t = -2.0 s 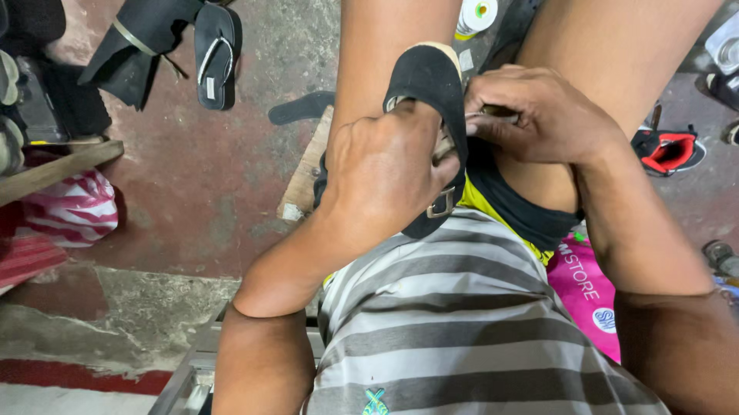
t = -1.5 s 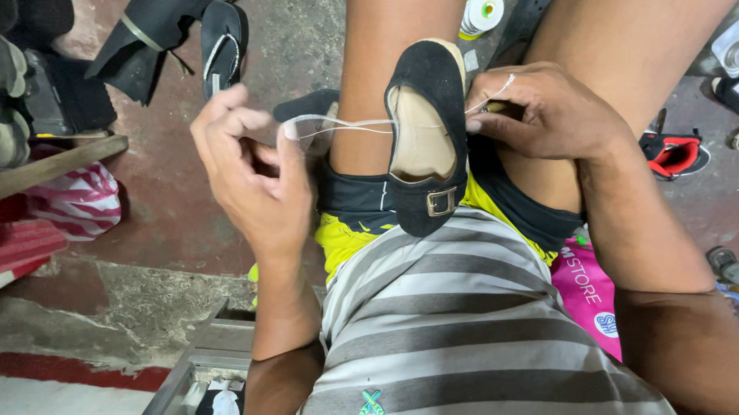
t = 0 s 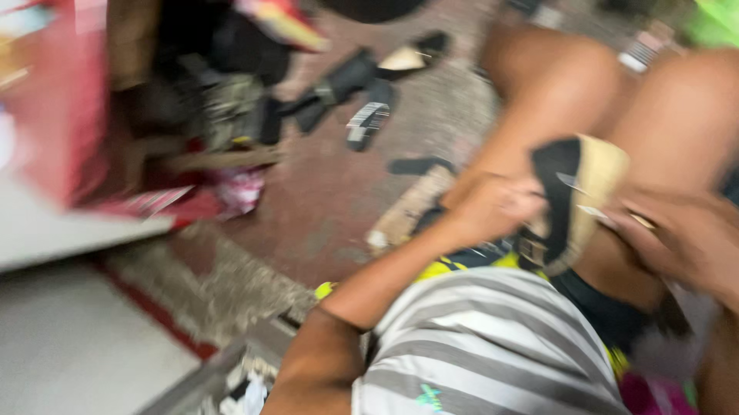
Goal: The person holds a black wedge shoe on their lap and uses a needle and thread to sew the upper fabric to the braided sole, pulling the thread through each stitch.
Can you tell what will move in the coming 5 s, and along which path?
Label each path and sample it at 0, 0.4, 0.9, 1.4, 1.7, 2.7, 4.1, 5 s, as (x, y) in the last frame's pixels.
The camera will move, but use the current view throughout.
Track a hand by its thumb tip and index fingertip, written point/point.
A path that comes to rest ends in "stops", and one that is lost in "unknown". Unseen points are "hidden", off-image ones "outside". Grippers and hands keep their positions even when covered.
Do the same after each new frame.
black wedge shoe with braided sole: (572, 198) (599, 192) (607, 213) (599, 208) (594, 204) (591, 209) (586, 204) (622, 193)
stitching awl: (637, 220) (644, 213) (643, 238) (637, 231) (634, 229) (637, 235) (673, 265) (684, 248)
white thread: (569, 183) (594, 178) (598, 212) (590, 212) (591, 207) (603, 209) (604, 209) (625, 235)
left hand: (542, 204)/(540, 204) (565, 201)/(563, 202) (581, 222)/(568, 217) (574, 221)/(553, 218) (573, 222)/(550, 219) (567, 222)/(548, 222) (562, 213)/(563, 206) (631, 245)/(643, 218)
right hand: (615, 234)/(609, 221) (640, 218)/(645, 214) (646, 246)/(660, 243) (621, 245)/(652, 238) (619, 241)/(654, 237) (628, 248)/(687, 248) (635, 252)/(647, 253) (639, 240)/(645, 238)

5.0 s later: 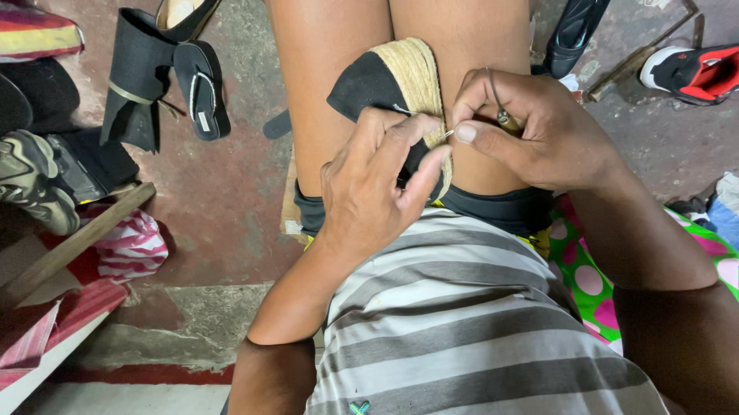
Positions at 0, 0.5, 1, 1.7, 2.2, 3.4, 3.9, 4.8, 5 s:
stitching awl: (503, 115) (499, 118) (497, 128) (494, 147) (481, 129) (500, 137) (496, 140) (492, 152) (505, 133)
white thread: (445, 135) (440, 136) (408, 141) (427, 144) (423, 146) (424, 136) (404, 134) (423, 132) (432, 131)
left hand: (444, 157)/(432, 125) (428, 141)/(424, 134) (388, 155)/(391, 149) (417, 148)/(399, 92) (435, 168)/(395, 115) (399, 152)/(396, 144) (375, 157)/(382, 116) (425, 138)/(424, 95) (423, 128)/(422, 91)
right hand: (460, 133)/(465, 126) (454, 133)/(459, 127) (436, 139)/(437, 109) (437, 144)/(447, 136) (429, 138)/(421, 126) (452, 136)/(462, 134) (454, 119)/(434, 96) (438, 138)/(438, 126) (451, 115)/(445, 102)

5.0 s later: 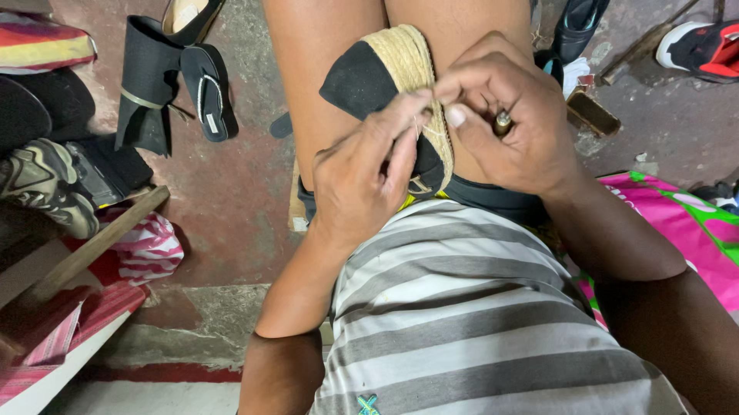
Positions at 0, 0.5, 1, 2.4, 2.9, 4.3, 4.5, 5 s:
stitching awl: (502, 120) (486, 114) (498, 108) (480, 117) (479, 121) (481, 90) (489, 87) (463, 140)
white thread: (425, 121) (418, 134) (414, 127) (416, 126) (408, 139) (418, 121) (415, 126) (413, 129)
left hand: (415, 119)/(410, 80) (401, 122)/(400, 105) (389, 129)/(376, 95) (400, 131)/(385, 100) (380, 138)/(366, 95) (405, 133)/(425, 97) (395, 132)/(420, 91) (392, 132)/(418, 94)
right hand: (445, 104)/(438, 90) (425, 116)/(428, 113) (436, 104)/(450, 102) (415, 138)/(416, 114) (421, 132)/(429, 120) (424, 79)/(436, 73) (450, 87)/(463, 73) (466, 136)/(467, 113)

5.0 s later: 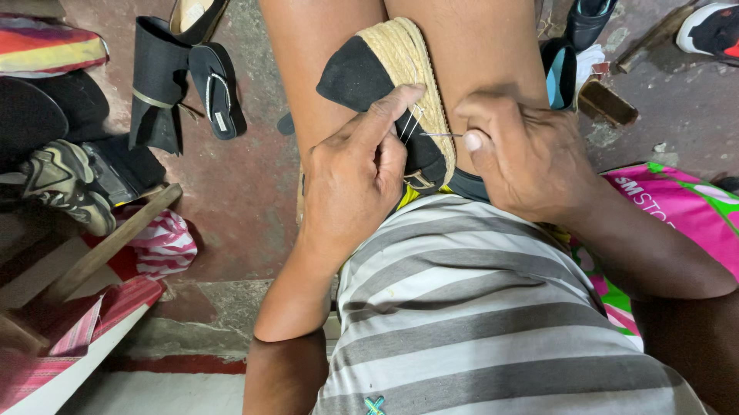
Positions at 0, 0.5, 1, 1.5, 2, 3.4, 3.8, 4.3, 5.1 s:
stitching awl: (464, 135) (448, 129) (455, 138) (460, 141) (441, 133) (453, 117) (454, 115) stops
white thread: (410, 124) (409, 125) (410, 129) (409, 132) (413, 133) (408, 121) (399, 109) (381, 139) (370, 155)
left hand: (389, 128)/(414, 89) (390, 130)/(415, 91) (389, 133)/(414, 87) (391, 135)/(407, 94) (387, 134)/(401, 76) (396, 133)/(391, 122) (372, 144)/(364, 137) (363, 147)/(345, 164) (342, 163)/(326, 191)
right hand: (467, 131)/(468, 107) (452, 131)/(448, 106) (449, 141)/(440, 64) (447, 140)/(439, 79) (447, 136)/(424, 103) (466, 127)/(432, 98) stops

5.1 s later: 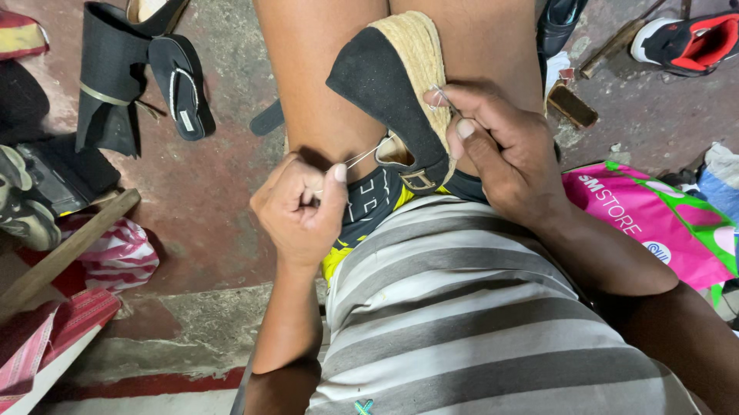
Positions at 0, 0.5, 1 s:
white thread: (365, 156) (346, 162) (339, 168)
left hand: (336, 164)/(319, 194) (300, 167)/(287, 206) (277, 142)/(277, 158)
right hand: (464, 125)/(436, 100) (452, 120)/(430, 99) (448, 132)/(430, 115)

